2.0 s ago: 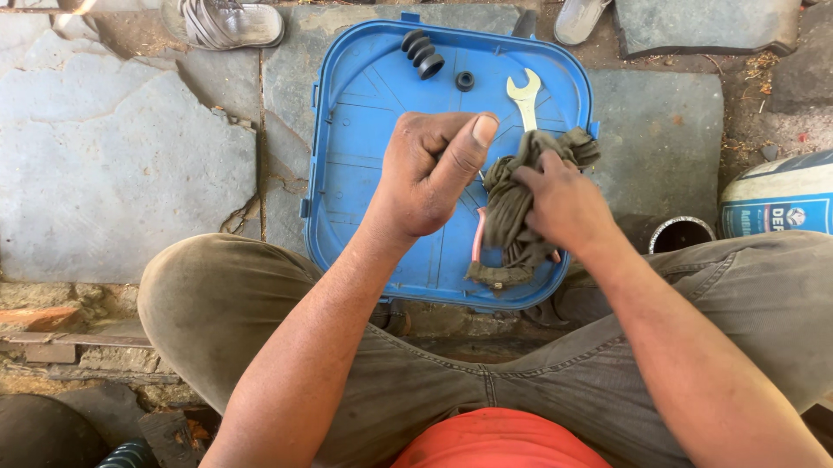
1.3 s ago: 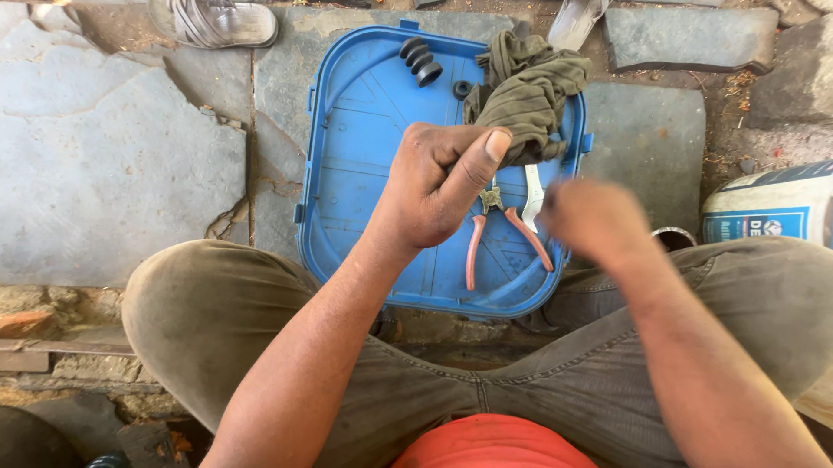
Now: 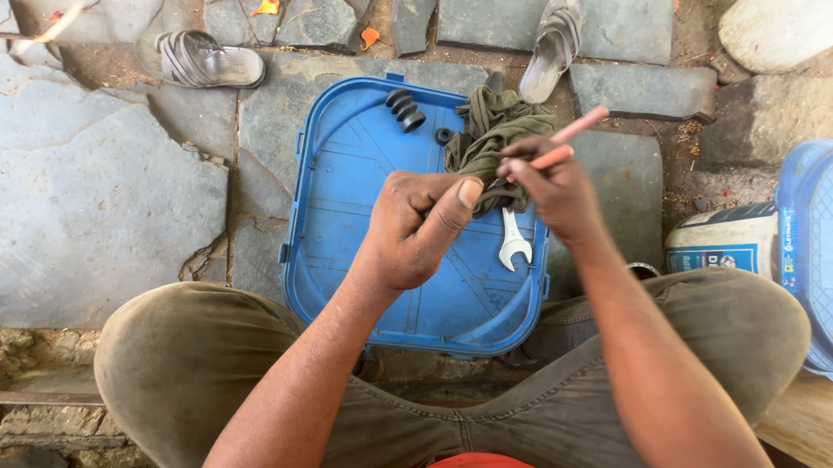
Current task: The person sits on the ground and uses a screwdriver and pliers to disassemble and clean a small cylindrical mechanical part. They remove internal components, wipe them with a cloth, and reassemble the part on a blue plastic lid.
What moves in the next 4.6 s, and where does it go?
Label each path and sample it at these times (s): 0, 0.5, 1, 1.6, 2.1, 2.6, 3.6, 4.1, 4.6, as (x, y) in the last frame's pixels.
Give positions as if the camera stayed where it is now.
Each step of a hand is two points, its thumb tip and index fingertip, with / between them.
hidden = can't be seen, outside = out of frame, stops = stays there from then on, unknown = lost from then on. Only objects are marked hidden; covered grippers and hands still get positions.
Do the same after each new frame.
pink-handled pliers: (549, 148) (594, 123) (697, 156) (579, 209) (427, 255) (402, 183) (382, 218) (451, 235) (450, 230)
left hand: (474, 186)/(444, 224) (471, 181)/(440, 215) (480, 186)/(448, 219) (459, 182)/(450, 214) (456, 182)/(452, 211) (448, 181)/(448, 212) (460, 201)/(467, 215) (458, 204)/(461, 199) (463, 207)/(468, 202)
right hand: (511, 168)/(507, 164) (668, 153)/(631, 155) (687, 150)/(684, 131) (718, 122)/(673, 109) (616, 168)/(604, 100) (525, 242)/(570, 119) (551, 305)/(559, 189) (608, 200)/(564, 218) (607, 234)/(576, 208)

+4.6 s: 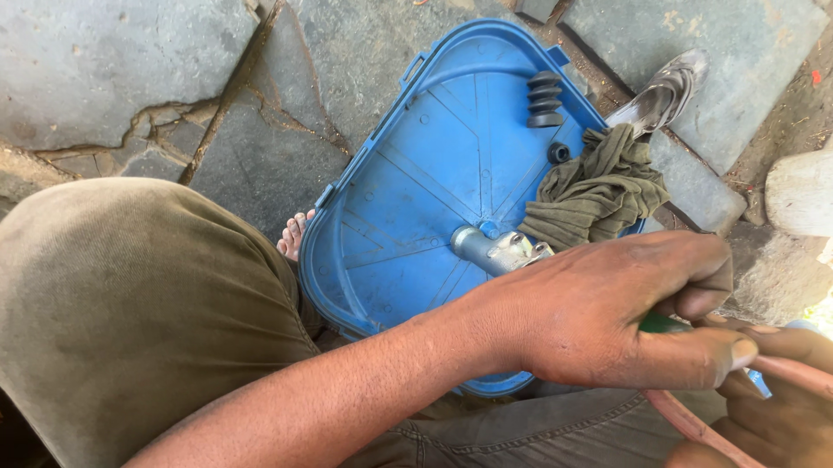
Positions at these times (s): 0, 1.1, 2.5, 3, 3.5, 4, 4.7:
pink-handled pliers: (722, 400) (720, 404) (697, 399) (683, 407) (653, 407) (651, 419) (726, 390)
green-handled screwdriver: (661, 322) (655, 323) (653, 317) (646, 315) (637, 307) (637, 316) hidden
left hand: (735, 365)/(669, 317) (756, 364)/(655, 332) (742, 351)/(647, 319) (727, 350)/(647, 311) (724, 339)/(645, 300) (719, 351)/(638, 321) (693, 321)/(642, 340)
right hand: (717, 389)/(673, 326) (682, 433)/(675, 339) (658, 443)/(663, 338) (643, 450)/(656, 338) outside/(618, 384) (691, 446)/(615, 341) (736, 421)/(810, 370)

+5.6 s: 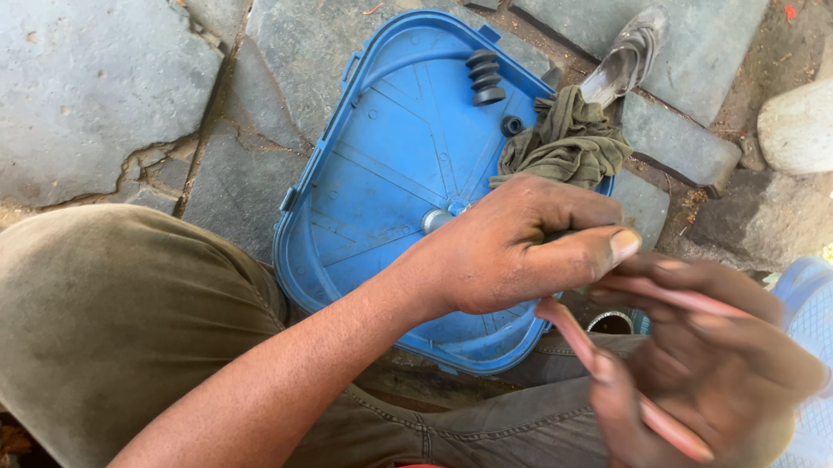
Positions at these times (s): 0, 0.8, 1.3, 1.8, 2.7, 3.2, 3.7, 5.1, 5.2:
pink-handled pliers: (625, 325) (630, 328) (623, 326) (649, 319) (639, 337) (623, 314) (631, 301) (615, 299) (612, 300)
metal cylindrical part: (437, 221) (438, 223) (438, 223) (443, 223) (430, 231) (423, 236) (422, 234) (409, 228) (404, 228)
left hand: (620, 241)/(587, 280) (619, 247)/(572, 275) (622, 249)/(584, 284) (608, 244)/(572, 269) (618, 230)/(563, 260) (630, 244)/(612, 264) (631, 252)/(615, 271) (608, 248)/(636, 227) (597, 256)/(657, 243)
right hand: (597, 347)/(701, 310) (593, 352)/(705, 329) (594, 343)/(712, 312) (611, 350)/(711, 315) (591, 354)/(738, 324) (613, 350)/(720, 294) (608, 317)/(701, 276) (584, 314)/(666, 254) (577, 314)/(662, 254)

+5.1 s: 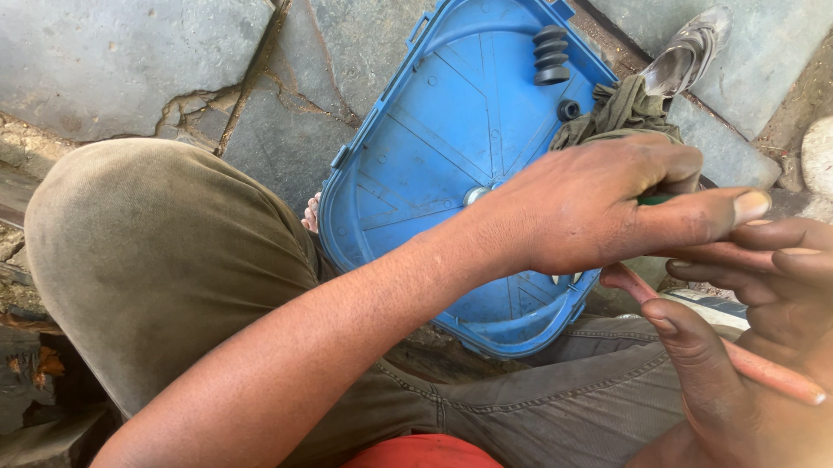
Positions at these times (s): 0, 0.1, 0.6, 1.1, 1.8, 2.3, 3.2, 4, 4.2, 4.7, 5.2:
pink-handled pliers: (690, 289) (687, 289) (680, 314) (667, 335) (677, 333) (689, 331) (719, 324) (576, 259) (575, 259) (568, 257) hidden
green-handled screwdriver: (653, 199) (657, 200) (663, 213) (663, 217) (636, 217) (654, 232) (649, 226) (638, 203) (641, 202) (646, 201) (650, 203)
left hand: (698, 232)/(733, 212) (685, 239)/(762, 228) (661, 255)/(762, 235) (662, 259)/(753, 241) (690, 251)/(693, 205) (716, 275)/(719, 214) (760, 241)/(659, 246) (754, 208)/(646, 244) (764, 209)/(652, 244) (793, 207)/(665, 248) (810, 214)/(657, 247)
right hand: (653, 301)/(754, 246) (647, 300)/(749, 246) (618, 307)/(708, 231) (602, 335)/(736, 263) (588, 369)/(770, 304) (589, 367)/(759, 296) (626, 368)/(787, 298) (534, 254)/(564, 212) (535, 249)/(566, 211) (535, 247)/(558, 220) (535, 247)/(559, 228)

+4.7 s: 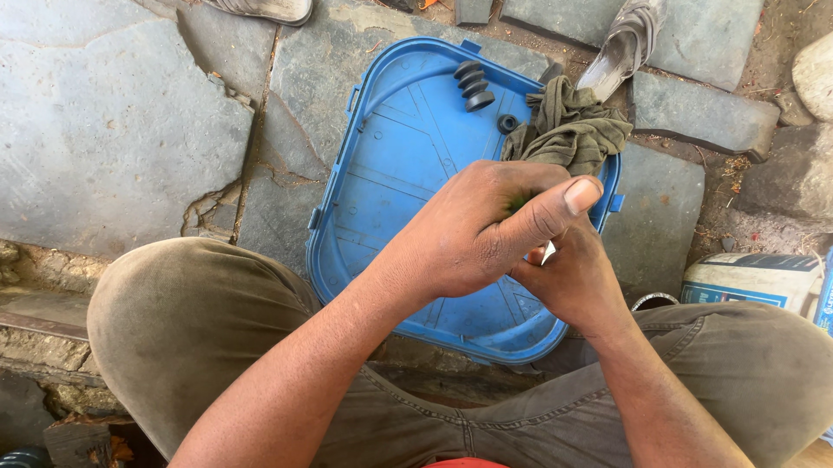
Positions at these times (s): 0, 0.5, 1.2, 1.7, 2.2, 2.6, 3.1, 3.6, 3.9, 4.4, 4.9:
pink-handled pliers: (534, 255) hidden hidden hidden hidden hidden hidden hidden hidden (576, 236) (576, 225)
green-handled screwdriver: (518, 202) (520, 203) (533, 214) (542, 222) (545, 224) (551, 237) (520, 213) (541, 214) (550, 211) (538, 197) (530, 211)
left hand: (597, 183)/(565, 232) (603, 187)/(559, 233) (604, 209)/(559, 230) (602, 223)/(567, 235) (603, 229)/(582, 237) (611, 243)/(595, 244) (578, 209)/(547, 227) (599, 212)/(557, 232) (610, 210)/(583, 219) (598, 198)/(582, 222) (586, 213)/(560, 225)
right hand: (501, 254)/(517, 224) (499, 253)/(518, 231) (506, 247)/(514, 224) (509, 235)/(518, 233) (513, 241)/(525, 220) (516, 233)/(533, 215) (498, 238)/(517, 212) (509, 233)/(531, 195) (491, 235)/(530, 186) (456, 237)/(467, 224) (464, 233)/(479, 237)

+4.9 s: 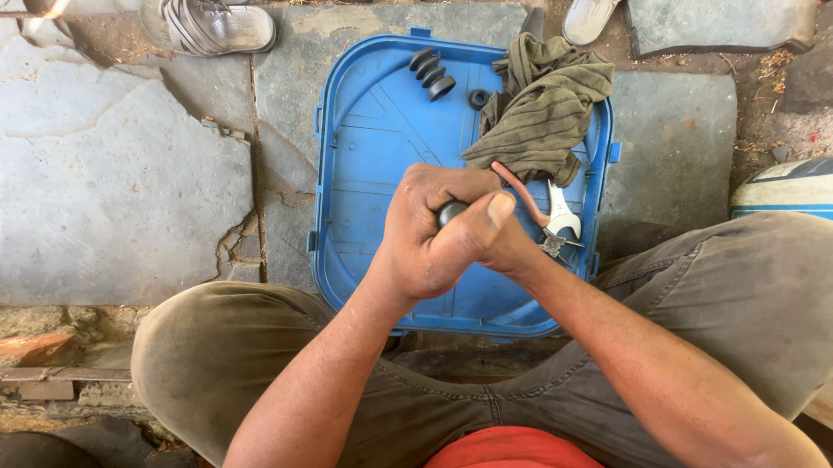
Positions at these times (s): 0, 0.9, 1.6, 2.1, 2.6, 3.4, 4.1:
green-handled screwdriver: (453, 213) (422, 165) (394, 167) hidden hidden (466, 217) (474, 204)
left hand: (500, 207)/(491, 218) (475, 154)/(445, 200) (442, 154)/(427, 208) (424, 140)/(409, 202) (449, 169)/(446, 226) (510, 229)/(503, 244) (525, 242)/(484, 231)
right hand: (439, 229)/(456, 229) (439, 243)/(438, 206) (435, 255)/(432, 216) (437, 262)/(430, 208) (437, 242)/(443, 199) (447, 234)/(438, 198) (459, 231)/(447, 180)

